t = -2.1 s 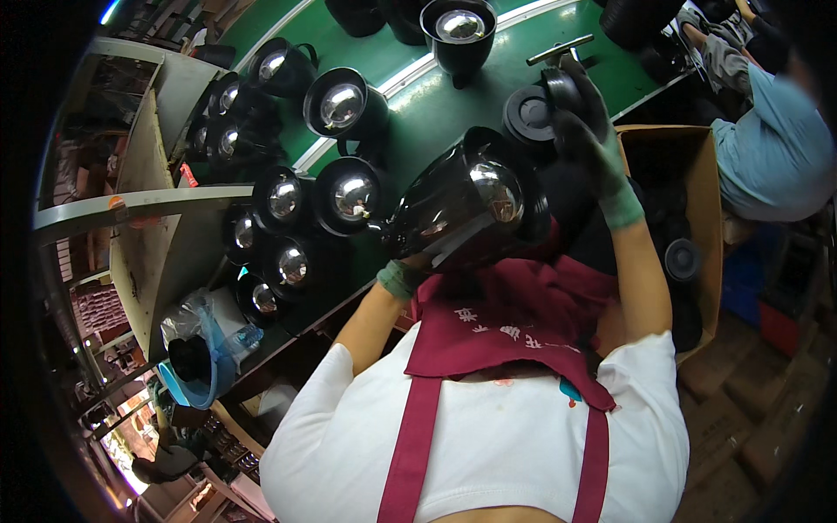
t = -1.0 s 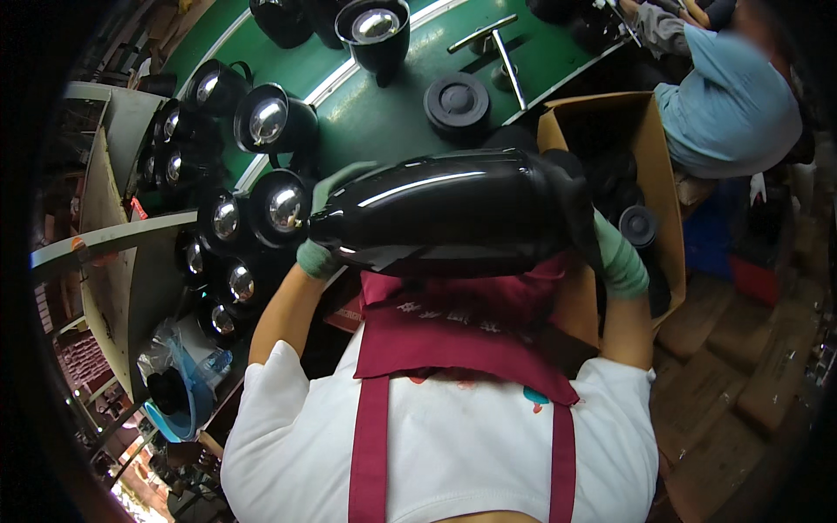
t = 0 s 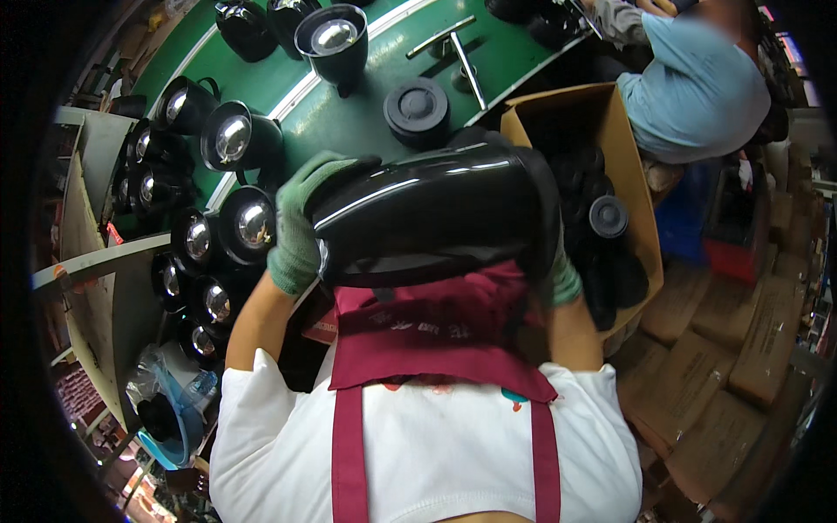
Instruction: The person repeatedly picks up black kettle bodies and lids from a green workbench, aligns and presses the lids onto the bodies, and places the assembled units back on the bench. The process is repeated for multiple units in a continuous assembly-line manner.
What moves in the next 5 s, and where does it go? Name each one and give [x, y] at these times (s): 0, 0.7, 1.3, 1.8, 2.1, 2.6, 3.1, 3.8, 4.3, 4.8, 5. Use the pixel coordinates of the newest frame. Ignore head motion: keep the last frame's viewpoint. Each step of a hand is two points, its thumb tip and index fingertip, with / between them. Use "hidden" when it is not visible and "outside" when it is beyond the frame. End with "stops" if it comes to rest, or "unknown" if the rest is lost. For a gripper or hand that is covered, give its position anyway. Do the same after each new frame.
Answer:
black kettle body: [425, 218] [433, 223] [448, 198] [440, 200] [439, 209] [457, 166] [448, 179] [383, 156] [221, 54] [258, 59] [249, 60]
round black lid: [538, 207] [542, 207] [561, 197] [550, 219] [542, 222] [561, 179] [557, 188] [466, 148] hidden hidden hidden
left hand: [363, 200]/[369, 164] [378, 213]/[381, 175] [384, 190]/[371, 127] [348, 126]/[390, 138] [368, 151]/[395, 157] [384, 109]/[388, 90] [368, 120]/[395, 119] [301, 134]/[321, 111] [207, 57]/[199, 15] [249, 54]/[254, 10] [243, 96]/[227, 52]
right hand: [517, 207]/[510, 162] [508, 200]/[499, 158] [575, 184]/[556, 134] [536, 251]/[566, 185] [515, 304]/[528, 207] [570, 174]/[555, 132] [533, 260]/[550, 169] [515, 131]/[501, 82] [465, 91]/[461, 62] [345, 68]/[329, 42] [395, 63]/[405, 33]

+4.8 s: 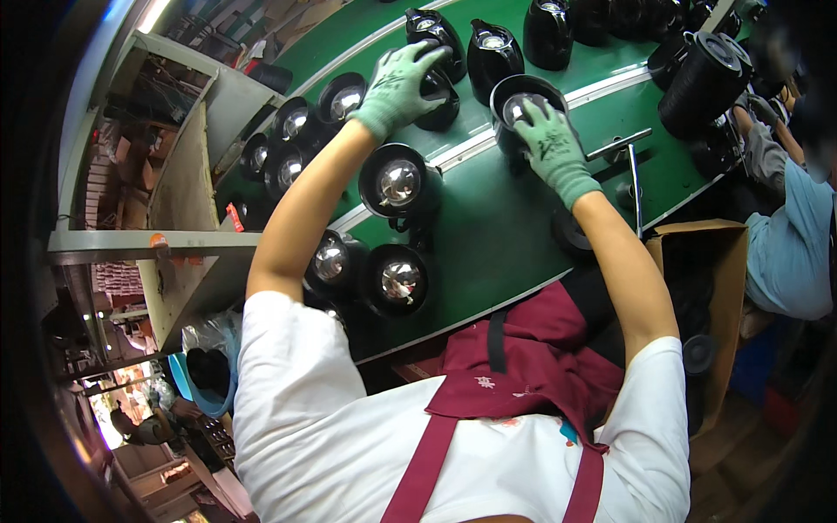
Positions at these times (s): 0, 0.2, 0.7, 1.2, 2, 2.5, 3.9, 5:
black kettle body: [526, 115] [553, 152] [550, 344] [505, 309] [537, 325] [549, 322] [560, 341] [564, 357]
round black lid: [568, 229] [568, 229] [568, 229] [581, 207] [624, 335] [641, 338] [640, 343] [642, 369]
left hand: [433, 98]/[447, 51] [439, 169]/[426, 107] [499, 347]/[509, 301] [482, 330]/[493, 313] [476, 307]/[490, 290] [479, 297]/[493, 281] [515, 315]/[539, 281] [501, 306]/[520, 294]
right hand: [527, 150]/[518, 116] [591, 186]/[605, 152] [591, 366]/[601, 322] [557, 228]/[573, 177] [613, 363]/[631, 292] [635, 360]/[650, 300] [655, 331]/[638, 300] [629, 387]/[661, 333]

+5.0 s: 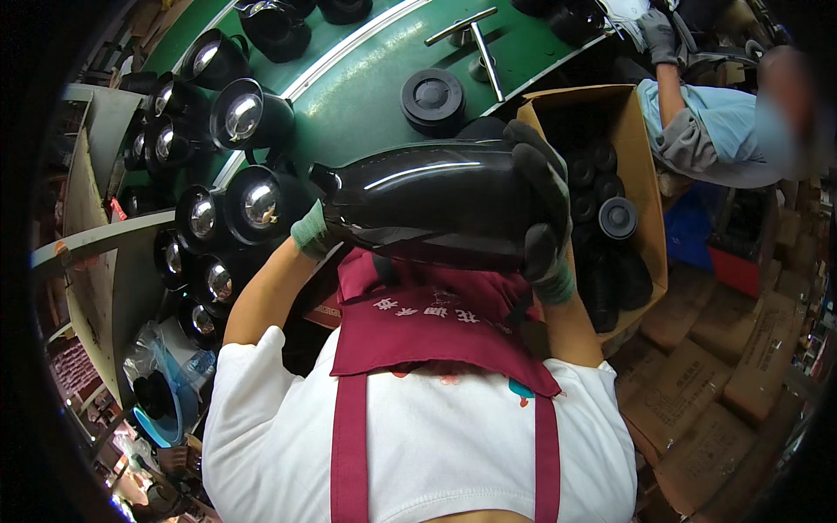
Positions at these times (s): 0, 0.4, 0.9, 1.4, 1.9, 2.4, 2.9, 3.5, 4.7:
black kettle body: [429, 203] [442, 196] [458, 177] [375, 74] [363, 11] outside stops
black kettle body: [214, 60] [214, 60] [214, 60] [214, 60] [214, 60] [214, 65] [179, 25] [420, 175] [371, 196]
round black lid: [534, 199] [555, 193] [547, 205] hidden hidden hidden hidden hidden hidden
round black lid: [432, 95] [432, 95] [432, 95] [432, 95] [432, 95] [432, 95] [432, 95] [432, 95] [449, 169]
left hand: [362, 187]/[381, 172] [392, 183]/[404, 148] [387, 90]/[413, 95] [369, 37]/[351, 7] [275, 29]/[258, 1] [245, 66]/[231, 49] [202, 60]/[204, 39] [359, 206]/[372, 178] [355, 224]/[357, 193]
right hand: [525, 224]/[540, 154] [527, 200]/[550, 140] [525, 235]/[550, 170] [467, 100]/[489, 34] [367, 32]/[383, 20] [362, 15]/outside [260, 28]/outside [504, 201]/[514, 158] [459, 188]/[454, 111]

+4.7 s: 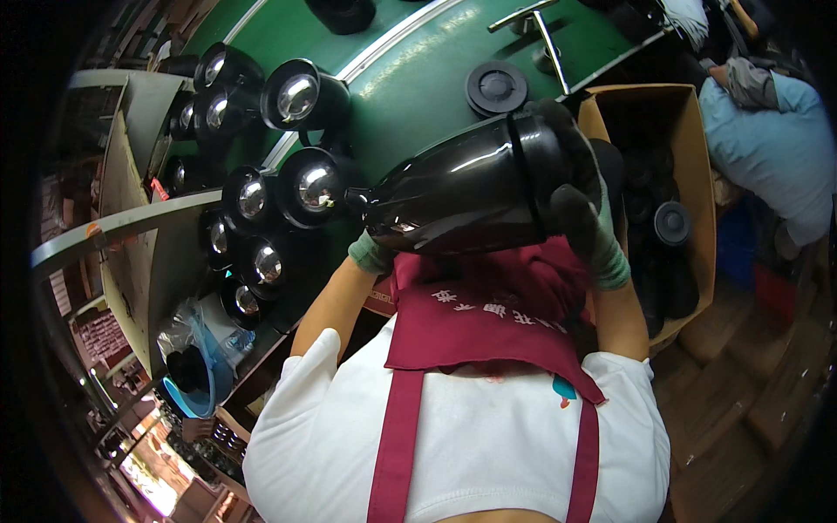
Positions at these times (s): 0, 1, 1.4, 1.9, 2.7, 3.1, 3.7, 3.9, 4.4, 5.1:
black kettle body: [451, 190] [481, 189] [509, 191] [517, 189] [519, 202] [523, 205] [565, 181] [564, 190] [554, 149] [516, 125]
round black lid: [540, 170] [578, 183] [611, 193] [615, 201] [615, 204] [607, 204] [657, 200] [641, 219] [642, 177] [612, 137]
left hand: [421, 214]/[426, 182] [422, 183]/[424, 154] [430, 178]/[440, 163] [448, 168]/[456, 136] [465, 180]/[477, 133] [469, 176]/[483, 140] [470, 160]/[484, 126] [462, 132]/[504, 159] [489, 66]/[482, 57] [448, 54]/[448, 64]
right hand: [558, 195]/[549, 108] [584, 171]/[563, 129] [630, 202]/[618, 131] [604, 190]/[598, 146] [599, 183]/[595, 149] [600, 163]/[573, 152] [674, 208]/[658, 136] [614, 308]/[636, 194] [597, 190]/[614, 165] [600, 157]/[596, 118]

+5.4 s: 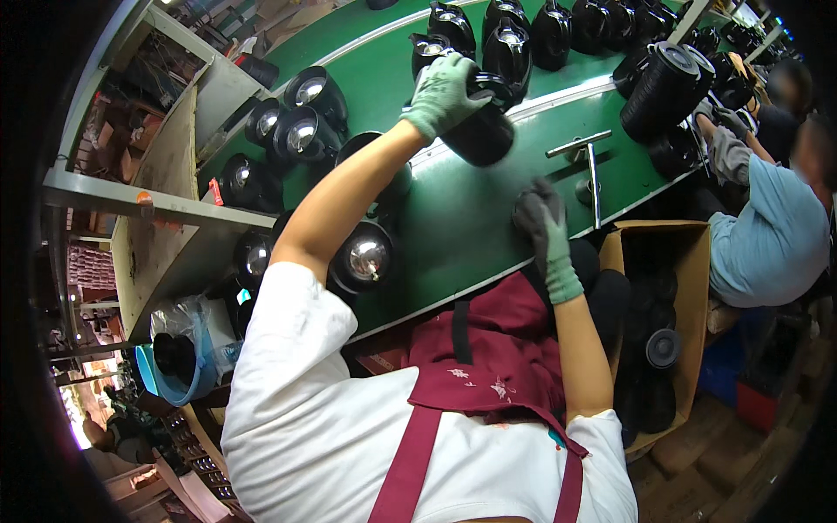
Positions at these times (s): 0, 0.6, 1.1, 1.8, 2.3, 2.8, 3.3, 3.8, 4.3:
black kettle body: [476, 128] [453, 69] [459, 89] stops
black kettle body: [377, 170] [377, 170] [403, 164] [516, 308] [498, 334] [466, 286] [472, 291] [491, 299] [486, 309]
round black lid: [527, 213] [527, 213] [527, 213] [527, 213] [527, 213] [535, 208] [539, 280] [571, 306] [566, 315]
left hand: [487, 94]/[473, 69] [398, 91]/[388, 58] [361, 160]/[362, 153] [461, 331]/[488, 282] [451, 340]/[469, 297] [438, 313]/[454, 298] [439, 307]/[450, 288] [438, 305]/[450, 285] [458, 315]/[476, 301]
right hand: [534, 203]/[540, 180] [469, 91]/[455, 97] [443, 166]/[422, 162] [580, 303]/[578, 284] [559, 354]/[563, 313] [529, 222]/[538, 181] [540, 310]/[559, 243] [555, 338]/[583, 273] [540, 351]/[577, 286]

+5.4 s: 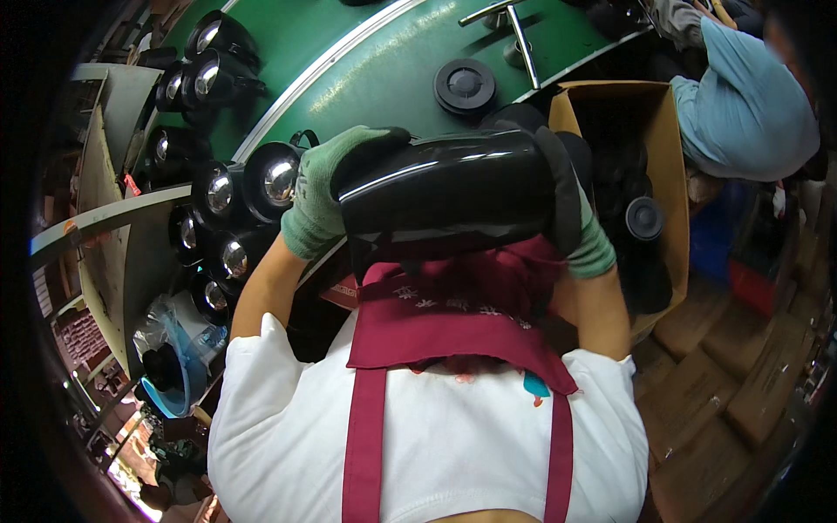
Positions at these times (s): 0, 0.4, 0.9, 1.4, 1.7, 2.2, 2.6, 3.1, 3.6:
black kettle body: [447, 194] [441, 187] [445, 190] [449, 193] [479, 192] [458, 198] [454, 131] [315, 10] [348, 43]
round black lid: [552, 183] [554, 189] [564, 189] [567, 202] [580, 201] [543, 228] [538, 147] hidden hidden
left hand: [393, 178]/[394, 135] [388, 179]/[390, 135] [391, 168]/[400, 138] [399, 180]/[408, 144] [418, 172]/[429, 124] [410, 121]/[432, 127] [408, 94]/[382, 53] [292, 3]/outside [531, 133]/[545, 111]
right hand: [549, 182]/[537, 133] [541, 199]/[551, 146] [558, 210]/[552, 158] [537, 212]/[559, 158] [546, 201]/[569, 160] [529, 277]/[555, 185] [510, 150]/[514, 119] [615, 181]/[631, 198] [640, 215]/[648, 213]

